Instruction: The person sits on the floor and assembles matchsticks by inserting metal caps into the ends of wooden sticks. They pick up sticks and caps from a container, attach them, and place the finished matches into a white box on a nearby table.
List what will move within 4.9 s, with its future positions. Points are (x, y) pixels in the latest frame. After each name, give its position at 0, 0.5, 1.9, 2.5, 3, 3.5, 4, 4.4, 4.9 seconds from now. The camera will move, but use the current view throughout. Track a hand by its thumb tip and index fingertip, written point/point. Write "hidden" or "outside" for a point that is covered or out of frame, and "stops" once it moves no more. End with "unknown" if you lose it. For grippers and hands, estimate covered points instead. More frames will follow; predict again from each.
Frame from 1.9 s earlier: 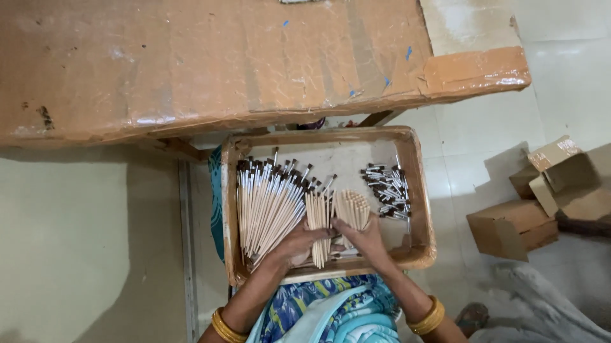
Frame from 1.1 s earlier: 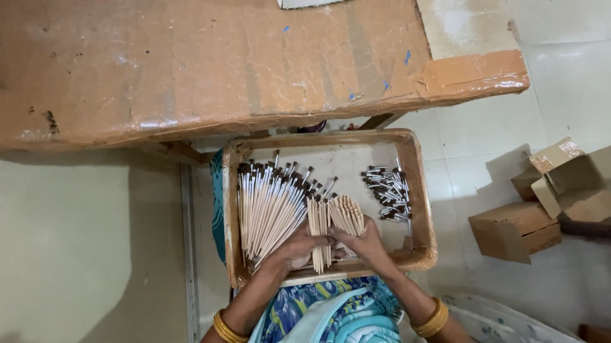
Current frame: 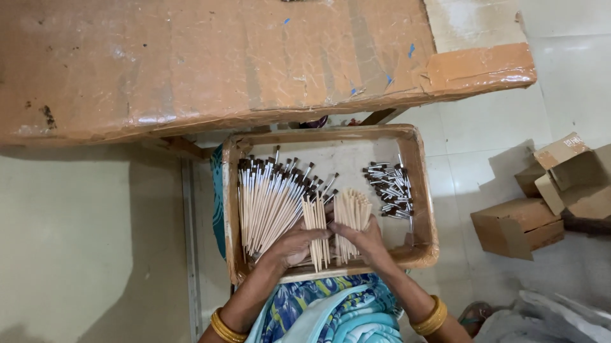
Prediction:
large bundle of wooden sticks: (351, 217) (336, 255) (348, 217) (332, 248) (343, 198) (389, 43) (369, 67) (330, 41) (350, 75)
small bunch of wooden sticks: (316, 231) (315, 225) (320, 235) (303, 239) hidden hidden hidden hidden hidden
left hand: (329, 234)/(333, 207) (326, 240)/(343, 207) (329, 237)/(334, 209) (319, 234)/(335, 208) (311, 191)/(338, 169) (402, 86)/outside (397, 89)/(395, 30) (362, 25)/outside (358, 57)/(363, 43)
right hand: (334, 225)/(334, 209) (338, 255)/(329, 233) (334, 228)/(339, 215) (338, 240)/(335, 222) (332, 205)/(346, 170) (352, 87)/(358, 45) (350, 118)/(339, 67) (330, 99)/(336, 54) (343, 168)/(349, 147)

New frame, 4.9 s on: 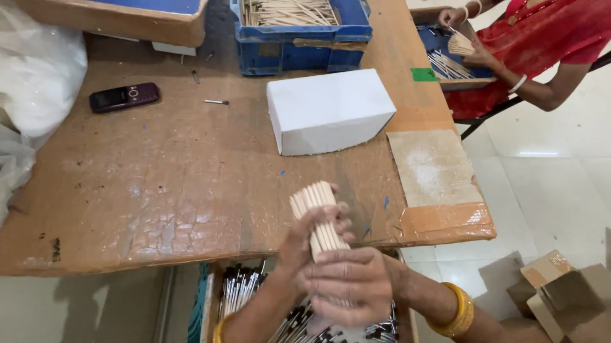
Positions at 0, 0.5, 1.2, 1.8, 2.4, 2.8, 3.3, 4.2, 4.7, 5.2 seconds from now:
large bundle of wooden sticks: (322, 227) (354, 180) (365, 176) (354, 80) (336, 87) (333, 90) (339, 88) (432, 122) (472, 174) (462, 172)
white cardboard box: (329, 111) (329, 111) (323, 105) (214, 47) (224, 50) (228, 53) (245, 52) (327, 109) (329, 111) (312, 128)
left hand: (329, 210)/(336, 190) (307, 176)/(257, 137) (294, 130)/(267, 88) (176, 86)/(200, 81) (182, 83)/(206, 78) (188, 85)/(202, 83) (199, 81)/(212, 81) (306, 155)/(284, 98) (310, 151)/(287, 96) (313, 157)/(286, 96)
right hand: (312, 321)/(317, 301) (336, 172)/(351, 166) (345, 161)/(353, 164) (347, 55)/(361, 60) (324, 62)/(336, 66) (320, 65)/(331, 69) (328, 60)/(338, 65) (429, 104)/(437, 113) (481, 138)/(491, 146) (465, 147)/(468, 160)

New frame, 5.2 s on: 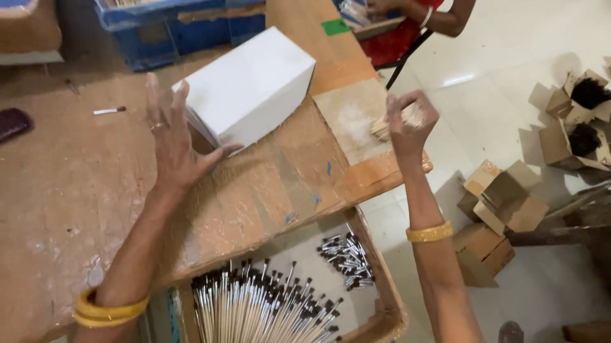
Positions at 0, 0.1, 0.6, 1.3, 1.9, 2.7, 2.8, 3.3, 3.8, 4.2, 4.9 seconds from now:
large bundle of wooden sticks: (398, 121) (405, 135) (305, 337) (265, 338) (241, 332) (267, 325) outside (257, 319) (263, 316) (301, 342) (265, 308)
left hand: (242, 145)/(183, 84) (251, 162)/(194, 110) (305, 339)/(338, 328) outside outside/(241, 324) outside/(289, 328) outside/(289, 327) (279, 337)/(236, 332) (286, 332)/(290, 337) outside/(290, 322) (288, 320)/(288, 312)
right hand: (394, 94)/(401, 107) (395, 108)/(403, 119) outside (330, 301)/(311, 291) (313, 248)/(310, 242) (305, 291)/(306, 292) (304, 293)/(303, 295) (320, 245)/(318, 238) (319, 268)/(316, 271) (310, 283)/(310, 288) (319, 258)/(315, 256)

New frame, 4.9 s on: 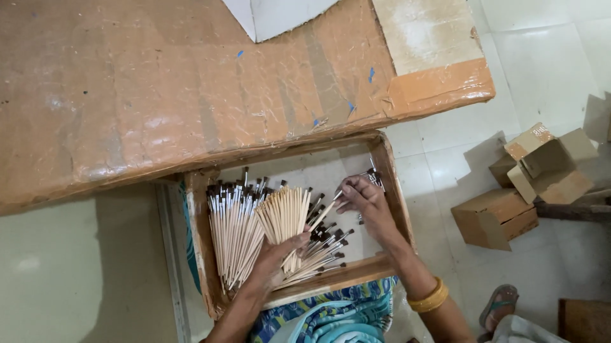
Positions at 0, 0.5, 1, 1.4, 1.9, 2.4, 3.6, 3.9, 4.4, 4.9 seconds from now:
large bundle of wooden sticks: (284, 224) (287, 227) (278, 246) (276, 236) (288, 231) (314, 262) (276, 233) (276, 234) (299, 264) (268, 238)
left hand: (306, 238)/(305, 233) (308, 241)/(310, 238) (292, 264)/(266, 249) (297, 252)/(277, 239) (310, 248)/(306, 237) (318, 267)/(312, 246) (299, 246)/(303, 243) (298, 249)/(304, 243) (304, 271)/(291, 249) (288, 254)/(275, 247)
right hand: (347, 188)/(342, 186) (353, 198)/(349, 198) (365, 189)/(362, 182) (350, 184)/(349, 182) (342, 209)/(342, 212) (337, 218)/(337, 221) (334, 198)/(330, 197) (339, 202)/(336, 205) (329, 208)/(326, 209) (324, 194)/(322, 197)

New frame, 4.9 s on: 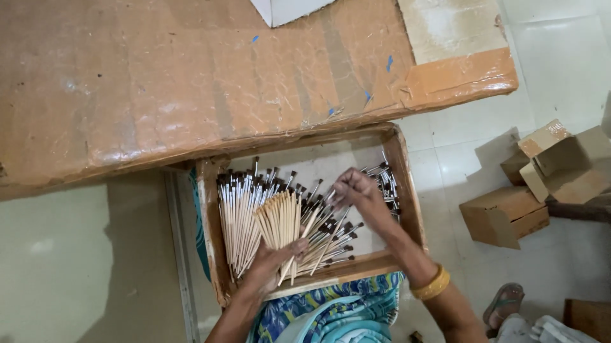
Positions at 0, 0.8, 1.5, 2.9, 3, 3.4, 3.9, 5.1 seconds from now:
large bundle of wooden sticks: (280, 227) (280, 240) (290, 228) (296, 238) (293, 241) (275, 240) (269, 238) (284, 220)
left hand: (300, 243)/(286, 236) (295, 255)/(288, 248) (308, 249)/(308, 251) (309, 254)/(301, 234) (307, 261)/(297, 244) (300, 253)/(285, 235) (290, 253)/(278, 237) (305, 234)/(307, 231)
right hand: (338, 185)/(336, 187) (365, 180)/(359, 171) (349, 195)/(344, 194) (315, 241)/(314, 226) (327, 239)/(324, 228) (390, 199)/(384, 185) (377, 205)/(372, 200) (350, 183)/(348, 183)

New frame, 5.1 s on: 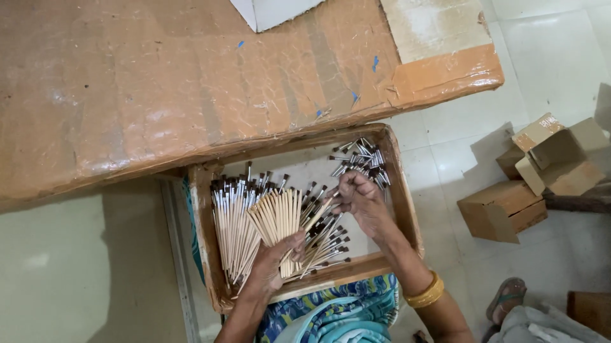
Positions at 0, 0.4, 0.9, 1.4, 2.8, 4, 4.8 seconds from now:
large bundle of wooden sticks: (278, 224) (304, 250) (263, 226) (275, 228) (281, 228) (280, 229) (270, 237)
left hand: (299, 237)/(301, 234) (310, 250)/(298, 237) (286, 238)/(264, 222) (299, 239)/(301, 233) (303, 239)/(306, 235) (304, 242)/(303, 236) (292, 250)/(269, 236)
right hand: (343, 184)/(340, 184) (330, 199)/(331, 203) (333, 169)/(334, 163) (336, 192)/(335, 196) (339, 194)/(336, 196) (333, 200)/(329, 202) (344, 188)/(346, 175)

